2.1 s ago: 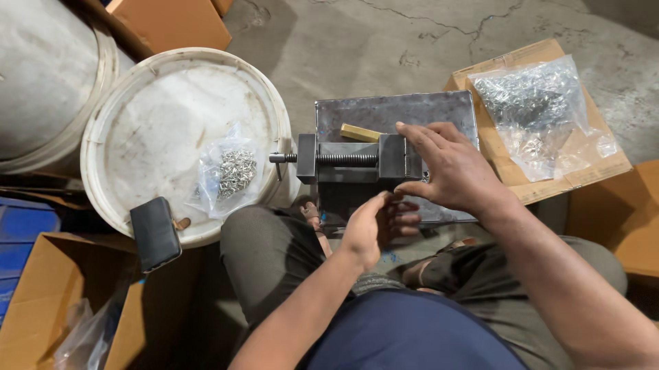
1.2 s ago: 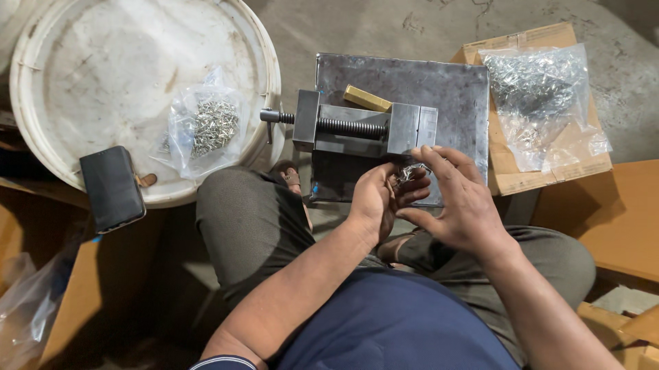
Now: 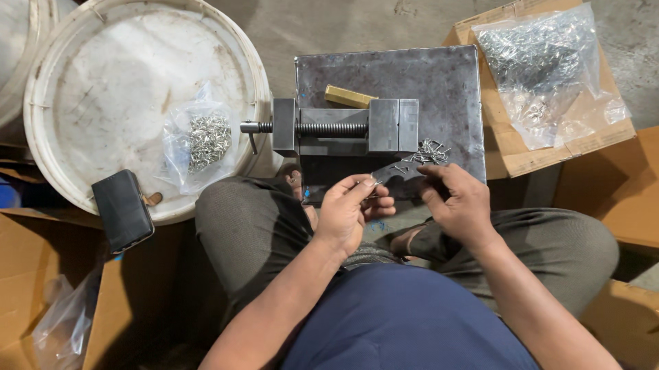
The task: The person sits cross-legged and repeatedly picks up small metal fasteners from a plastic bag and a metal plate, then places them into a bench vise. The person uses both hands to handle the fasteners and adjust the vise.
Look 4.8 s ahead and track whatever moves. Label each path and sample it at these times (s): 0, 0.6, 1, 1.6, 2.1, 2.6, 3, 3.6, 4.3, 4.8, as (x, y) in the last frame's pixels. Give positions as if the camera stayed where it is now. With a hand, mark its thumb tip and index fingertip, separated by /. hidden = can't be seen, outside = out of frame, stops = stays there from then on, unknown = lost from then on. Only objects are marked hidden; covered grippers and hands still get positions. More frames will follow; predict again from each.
small bunch of metal pins: (375, 183) (336, 193) (269, 167) (191, 137) hidden hidden hidden hidden hidden hidden
small bunch of metal pins: hidden hidden hidden hidden hidden (418, 168) (404, 177) (397, 187) (371, 176) (378, 186)
left hand: (367, 180)/(373, 179) (325, 194)/(333, 193) (214, 145)/(223, 144) (200, 128)/(191, 132) (237, 172)/(236, 170) (405, 186)/(400, 162) (403, 185)/(406, 176) (397, 189)/(393, 185) (374, 183)/(376, 182) (378, 193)/(378, 194)
right hand: (424, 188)/(423, 170) (415, 183)/(416, 170) (423, 178)/(428, 169) (420, 188)/(416, 177) (394, 173)/(402, 168) (426, 166)/(424, 165) (413, 178)/(408, 177) (405, 192)/(401, 184) (426, 181)/(427, 172) (424, 182)/(423, 172)

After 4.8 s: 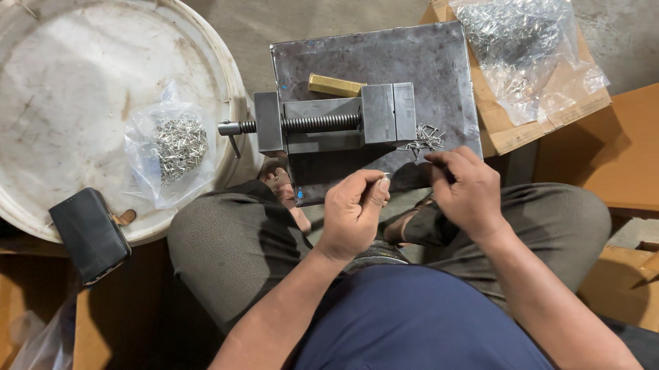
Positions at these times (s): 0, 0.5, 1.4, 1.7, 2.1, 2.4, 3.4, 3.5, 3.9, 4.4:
small bunch of metal pins: (386, 176) (387, 175) (385, 175) (373, 186) (385, 183) (384, 178) (382, 167) (383, 146) (367, 31) (373, 31)
left hand: (388, 183)/(387, 183) (389, 181)/(385, 181) (382, 182)/(385, 174) (370, 182)/(370, 179) (377, 186)/(378, 183) (384, 182)/(381, 181) (378, 174)/(384, 176) (379, 153)/(385, 157) (374, 38)/(380, 46) (381, 42)/(386, 50)
right hand: (431, 166)/(429, 156) (423, 173)/(421, 172) (400, 175)/(403, 188) (380, 182)/(382, 193) (397, 179)/(396, 190) (398, 175)/(392, 184) (402, 184)/(388, 169) (407, 174)/(394, 158) (398, 167)/(389, 160) (388, 179)/(382, 169)

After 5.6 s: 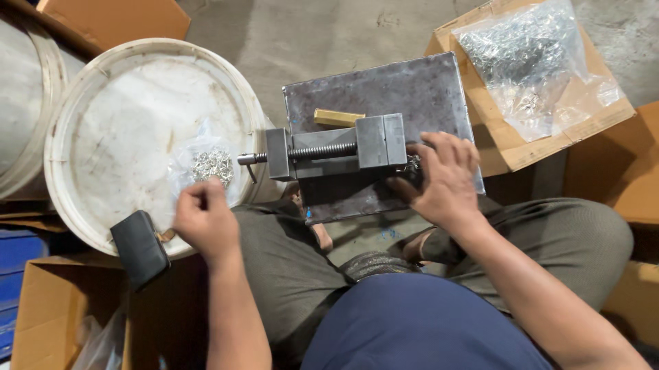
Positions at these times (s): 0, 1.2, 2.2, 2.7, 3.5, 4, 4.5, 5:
small metal pin: hidden (401, 184) (389, 145) (383, 124) (387, 131) stops
left hand: (214, 175)/(215, 184) (400, 189)/(401, 188) (390, 186)/(395, 184) (388, 185)/(391, 174) (396, 193)/(395, 179) (430, 179)/(421, 164) (437, 169)/(430, 153) (440, 167)/(440, 156)
right hand: (398, 179)/(415, 149) (411, 180)/(409, 179) (401, 174)/(401, 167) (383, 125)/(382, 116) (438, 145)/(442, 133) (442, 148)/(445, 144) (443, 161)/(443, 154) (445, 165)/(441, 160)

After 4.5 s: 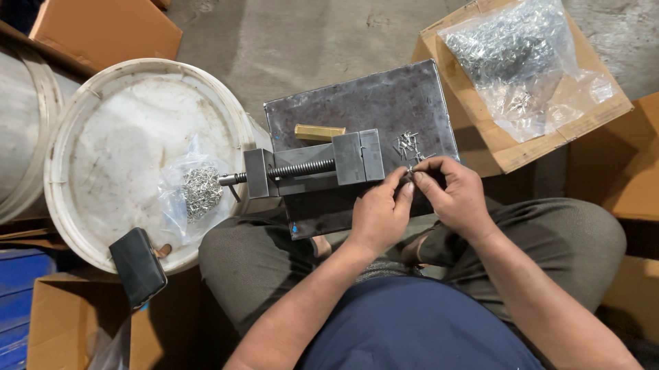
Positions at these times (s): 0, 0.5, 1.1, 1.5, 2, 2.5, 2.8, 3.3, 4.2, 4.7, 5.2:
small bunch of metal pins: (410, 172) (412, 177) (381, 192) (356, 192) (348, 187) (350, 190) (350, 182) (349, 184) (344, 186) stops
bent metal pin: hidden hidden hidden hidden hidden hidden hidden hidden (343, 144) (360, 134) (362, 158)
left hand: (411, 186)/(406, 169) (412, 185)/(413, 173) (377, 198)/(377, 193) (352, 199)/(357, 197) (349, 196)/(354, 199) (354, 205)/(351, 203) (356, 192)/(350, 190) (350, 195)/(349, 189) (344, 193)/(346, 192) stops
right hand: (419, 176)/(419, 169) (421, 181)/(417, 176) (394, 198)/(389, 190) (370, 199)/(367, 190) (361, 193)/(361, 179) (361, 198)/(360, 187) (359, 188)/(361, 179) (356, 190)/(358, 183) (346, 143)/(349, 136) (365, 136)/(367, 132) (368, 158)/(369, 155)

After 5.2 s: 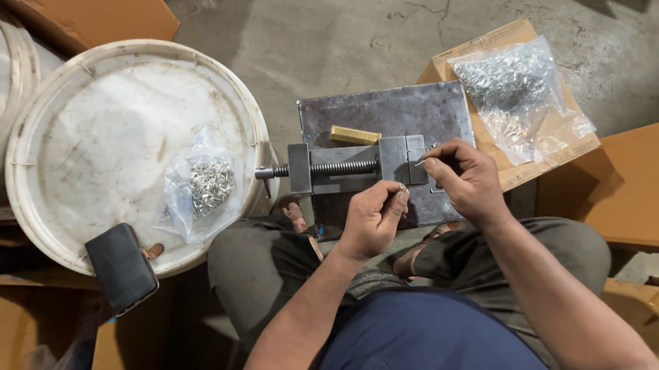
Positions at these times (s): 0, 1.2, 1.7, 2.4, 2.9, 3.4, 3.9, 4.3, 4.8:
bent metal pin: (420, 162) (409, 161) (411, 163) (416, 151) (409, 157) (411, 160) (412, 146) stops
right hand: (427, 163)/(427, 160) (414, 170)/(416, 163) (420, 167)/(419, 162) (426, 152)/(429, 148) (416, 165)/(418, 160) (420, 165)/(420, 161) (420, 147)/(421, 142) (410, 147)/(411, 140) (414, 190)/(414, 177)

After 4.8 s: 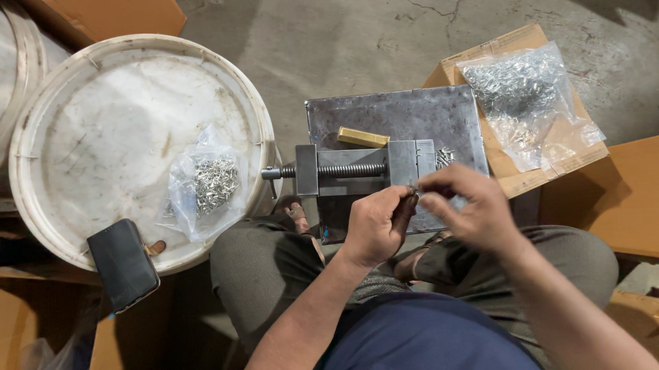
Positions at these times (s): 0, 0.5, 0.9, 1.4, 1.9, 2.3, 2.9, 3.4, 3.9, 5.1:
small metal pin: hidden (423, 188) (421, 153) (420, 153) (420, 153) hidden hidden hidden hidden hidden
small metal pin: hidden hidden hidden hidden (422, 212) (424, 153) (420, 154) (420, 154) (420, 154) hidden
left hand: (414, 200)/(413, 194) (412, 199)/(414, 197) (413, 199)/(416, 198) (414, 198)/(417, 196) (420, 222)/(426, 226) (418, 210)/(419, 218) (418, 207)/(414, 219) (398, 213)/(394, 220) (404, 219)/(409, 206) (407, 212)/(408, 203)
right hand: (425, 197)/(425, 183) (432, 185)/(435, 180) (431, 156)/(432, 150) (434, 154)/(431, 143) (432, 215)/(426, 206) (437, 156)/(440, 151) (437, 154)/(434, 144) (422, 221)/(427, 210) (426, 217)/(429, 210) (428, 151)/(430, 143)

